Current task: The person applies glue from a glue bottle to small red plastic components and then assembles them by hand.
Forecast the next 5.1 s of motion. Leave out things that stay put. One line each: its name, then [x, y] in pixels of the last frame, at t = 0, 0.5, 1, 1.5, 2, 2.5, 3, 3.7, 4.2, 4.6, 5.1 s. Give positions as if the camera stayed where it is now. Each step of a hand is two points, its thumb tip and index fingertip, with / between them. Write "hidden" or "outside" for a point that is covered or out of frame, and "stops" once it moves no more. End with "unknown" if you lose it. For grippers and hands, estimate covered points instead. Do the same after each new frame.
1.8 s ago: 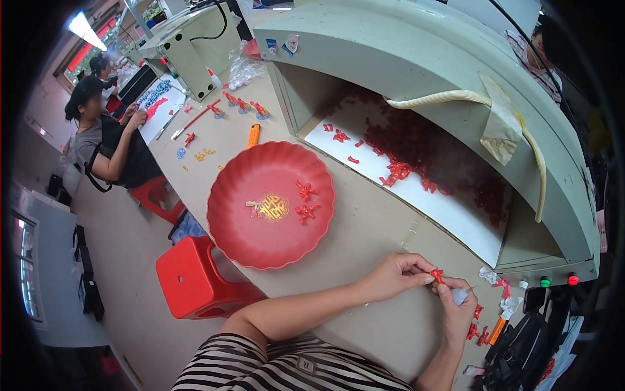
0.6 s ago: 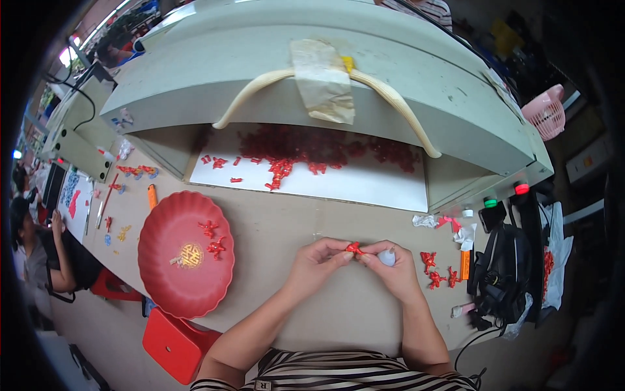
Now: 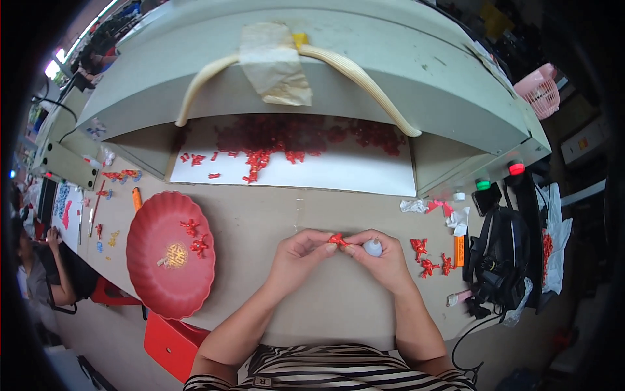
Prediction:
red plastic figurine: [337, 239] [349, 234] [351, 232] [350, 231] [346, 233] [329, 235] [328, 236] [329, 236] [327, 230] [316, 232] [322, 239]
translucent glue bottle: [372, 247] [384, 240] [386, 236] [386, 235] [380, 237] [364, 241] [365, 244] [365, 243] [369, 235] [366, 237] [363, 235]
left hand: [330, 248]/[334, 239] [343, 244]/[348, 238] [344, 241]/[347, 235] [343, 239]/[347, 234] [340, 241]/[344, 234] [324, 244]/[327, 235] [324, 246]/[326, 237] [324, 245]/[328, 238] [323, 238]/[324, 228] [309, 230]/[318, 217] [313, 230]/[331, 235]
right hand: [350, 250]/[349, 245] [360, 241]/[360, 235] [364, 236]/[364, 232] [363, 236]/[363, 232] [358, 238]/[359, 235] [345, 244]/[344, 239] [343, 247]/[342, 243] [345, 246]/[342, 241] [346, 239]/[343, 233] [345, 238]/[341, 229] [341, 238]/[334, 232]

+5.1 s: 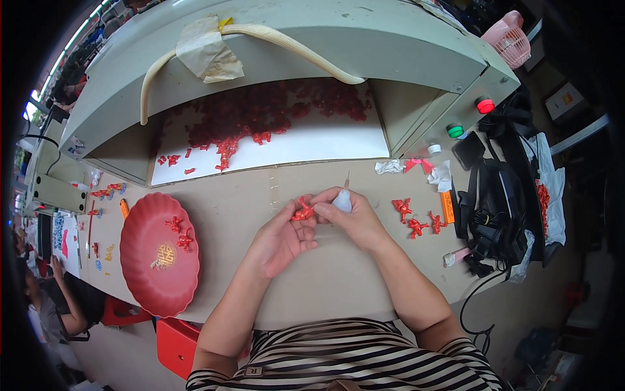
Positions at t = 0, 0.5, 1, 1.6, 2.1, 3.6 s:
left hand: [292, 204]/[311, 207] [296, 207]/[305, 204] [292, 204]/[303, 203] [295, 208]/[300, 195] stops
right hand: [320, 207]/[314, 203] [324, 204]/[321, 203] [319, 214]/[317, 209] [319, 213]/[318, 208] [319, 214]/[318, 209] [342, 204]/[347, 196]

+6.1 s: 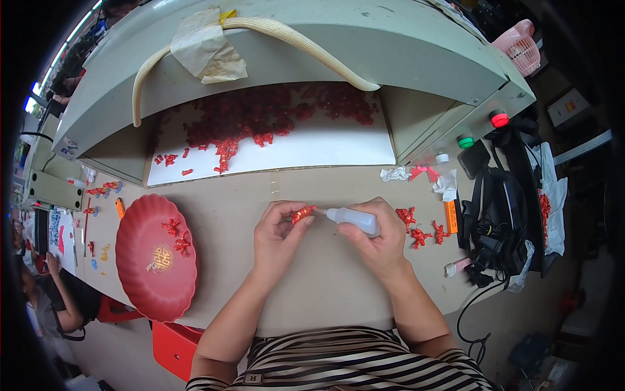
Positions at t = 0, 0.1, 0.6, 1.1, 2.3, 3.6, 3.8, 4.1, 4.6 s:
right hand: [338, 230]/[357, 212] [338, 230]/[357, 212] [337, 232]/[356, 214] [336, 233]/[354, 216] [335, 231]/[354, 216] [355, 215]/[367, 208] [345, 221]/[360, 211] [338, 225]/[355, 211] [337, 225]/[354, 212]

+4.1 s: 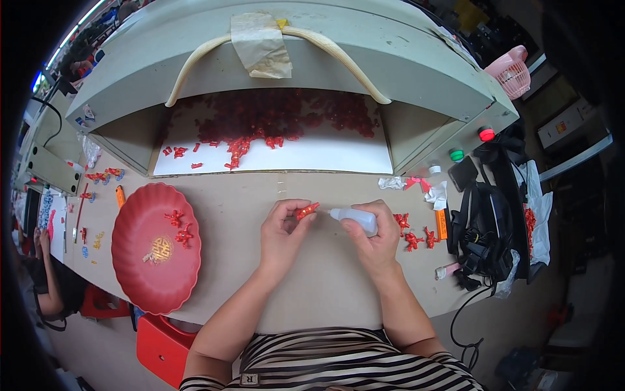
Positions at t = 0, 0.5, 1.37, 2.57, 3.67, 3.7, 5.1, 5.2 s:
red plastic figurine: [307, 210] [307, 211] [337, 233] [322, 220] [316, 221] [317, 221] [320, 229] [319, 228]
translucent glue bottle: [355, 218] [355, 218] [318, 161] [367, 154] [368, 226] [368, 227] [366, 236] [365, 234]
small red plastic part: hidden hidden hidden [344, 153] [338, 215] [337, 216] [334, 224] [333, 224]
left hand: [312, 218]/[308, 207] [313, 217]/[309, 207] [335, 241]/[338, 220] [325, 228]/[328, 212] [315, 227]/[316, 211] [316, 227]/[317, 212] [313, 228]/[322, 221] [313, 230]/[322, 221]
right hand: [341, 224]/[357, 213] [341, 224]/[357, 213] [304, 171]/[311, 161] [348, 160]/[348, 158] [346, 223]/[344, 212] [346, 223]/[344, 212] [344, 232]/[342, 221] [344, 232]/[342, 221]

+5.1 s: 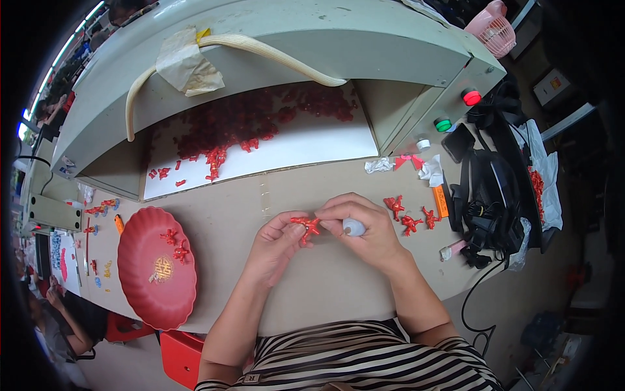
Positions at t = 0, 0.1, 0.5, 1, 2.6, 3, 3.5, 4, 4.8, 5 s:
red plastic figurine: [307, 226] [306, 226] [304, 225] [307, 223] [302, 222] [303, 223] [314, 215] [317, 208] stops
translucent glue bottle: [353, 228] [353, 226] [350, 226] [356, 222] hidden hidden [362, 218] [364, 208] stops
small red plastic part: [317, 220] [317, 220] [315, 220] [320, 218] hidden hidden [330, 212] [334, 203] stops
left hand: [298, 227]/[307, 217] [299, 228]/[307, 218] [298, 227]/[304, 216] [302, 227]/[305, 215] [301, 230]/[300, 216] [303, 232]/[302, 217] [314, 224]/[314, 210] [318, 216]/[319, 204] stops

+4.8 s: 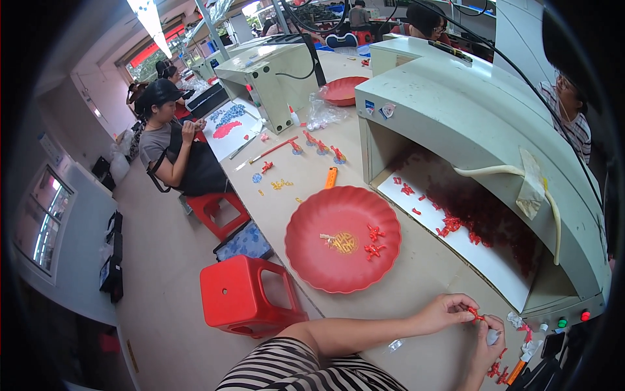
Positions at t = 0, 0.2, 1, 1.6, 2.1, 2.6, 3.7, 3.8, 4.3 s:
right hand: [483, 325]/[485, 323] [483, 325]/[485, 323] [472, 329]/[479, 324] [471, 328]/[477, 322] [471, 327]/[477, 322] [470, 328]/[476, 323] [483, 326]/[486, 323] stops

